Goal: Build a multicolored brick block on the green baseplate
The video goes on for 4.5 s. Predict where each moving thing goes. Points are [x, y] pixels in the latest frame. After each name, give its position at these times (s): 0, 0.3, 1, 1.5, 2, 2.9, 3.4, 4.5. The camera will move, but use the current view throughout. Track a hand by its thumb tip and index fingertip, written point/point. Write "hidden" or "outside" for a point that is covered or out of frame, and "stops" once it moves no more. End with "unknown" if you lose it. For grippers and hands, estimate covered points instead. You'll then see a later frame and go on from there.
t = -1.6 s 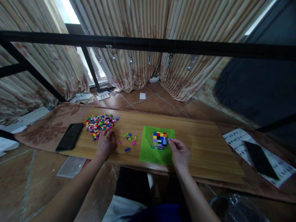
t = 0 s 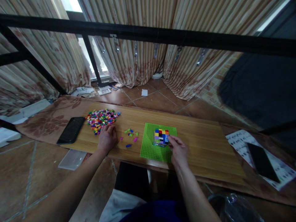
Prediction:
lime green brick: [137, 134] [137, 134] [137, 134] [137, 134] [137, 134] [136, 134] [146, 147] [159, 138]
right hand: [169, 137]/[170, 137] [167, 136]/[169, 136] [168, 134]/[169, 135] [166, 133]/[167, 133] [168, 134]/[169, 133] [137, 135]/[134, 134] [147, 147]/[145, 145] [160, 138]/[157, 137]

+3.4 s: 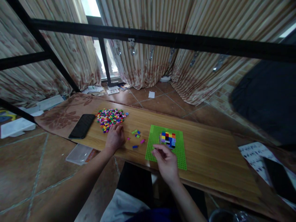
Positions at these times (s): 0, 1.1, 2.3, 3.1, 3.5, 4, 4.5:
lime green brick: [153, 150] [167, 141] stops
lime green brick: [138, 136] [138, 136] [138, 136] [137, 136] [142, 142] [149, 151] [173, 145]
right hand: [155, 150]/[153, 147] [168, 142]/[165, 141] [158, 160]/[152, 155] [138, 137]/[138, 137] [140, 138]/[139, 139] [151, 154]/[148, 150] [174, 147]/[172, 145]

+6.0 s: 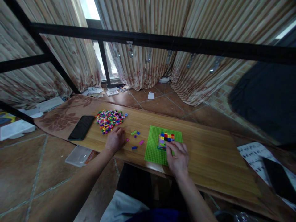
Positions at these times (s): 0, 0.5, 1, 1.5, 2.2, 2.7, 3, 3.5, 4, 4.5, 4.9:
magenta brick: [142, 142] [142, 142] [142, 142] [142, 142] [141, 144] [150, 155] [168, 148] [166, 146] [166, 145] [166, 143] [166, 146]
right hand: [168, 147]/[164, 143] [170, 150]/[164, 143] [175, 150]/[170, 144] [144, 160]/[139, 156] [141, 143]/[139, 146] [152, 157]/[148, 155] [171, 150]/[167, 148] [168, 148]/[164, 147] [168, 148]/[164, 145] [171, 150]/[166, 146] [147, 169]/[143, 167]

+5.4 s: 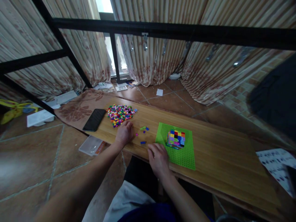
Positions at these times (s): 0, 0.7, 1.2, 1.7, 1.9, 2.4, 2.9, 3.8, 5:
dark blue brick: [147, 129] [147, 129] [151, 135] [156, 143] [150, 137] [144, 135] stops
left hand: [132, 127]/[134, 127] [131, 128]/[133, 127] [132, 127]/[134, 127] [131, 126]/[134, 127] [131, 127]/[134, 127] [131, 127]/[134, 127] [131, 128]/[134, 127] [123, 132]/[126, 128] [117, 131]/[117, 124]
right hand: [150, 149]/[146, 147] [147, 130]/[146, 129] [156, 143]/[151, 140] [157, 144]/[153, 142] [150, 137]/[147, 137] [146, 128]/[140, 128] [148, 130]/[144, 130] [148, 132]/[145, 130] [147, 133]/[145, 131]

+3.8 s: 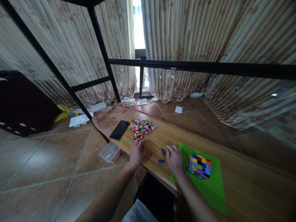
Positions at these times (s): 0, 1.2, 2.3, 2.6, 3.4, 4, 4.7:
blue brick: hidden hidden hidden hidden hidden [153, 131] [166, 152]
left hand: [143, 145]/[146, 142] [137, 143]/[138, 136] [139, 143]/[140, 137] stops
right hand: [167, 150]/[164, 147] [166, 151]/[164, 149] [163, 143]/[159, 142] [153, 132]/[150, 132] [149, 132]/[148, 131] [153, 133]/[152, 132] [169, 151]/[167, 153]

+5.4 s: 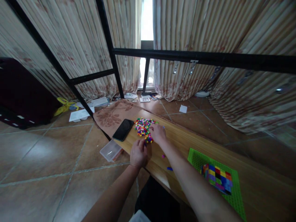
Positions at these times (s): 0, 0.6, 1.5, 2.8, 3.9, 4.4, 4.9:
small dark brick: hidden [148, 135] [230, 183] [223, 177] stops
right hand: [150, 129]/[149, 129] [149, 136]/[148, 134] [234, 187]/[226, 180] [227, 182]/[222, 179] [255, 207]/[246, 197] [182, 185]/[175, 180] [181, 162]/[175, 158]

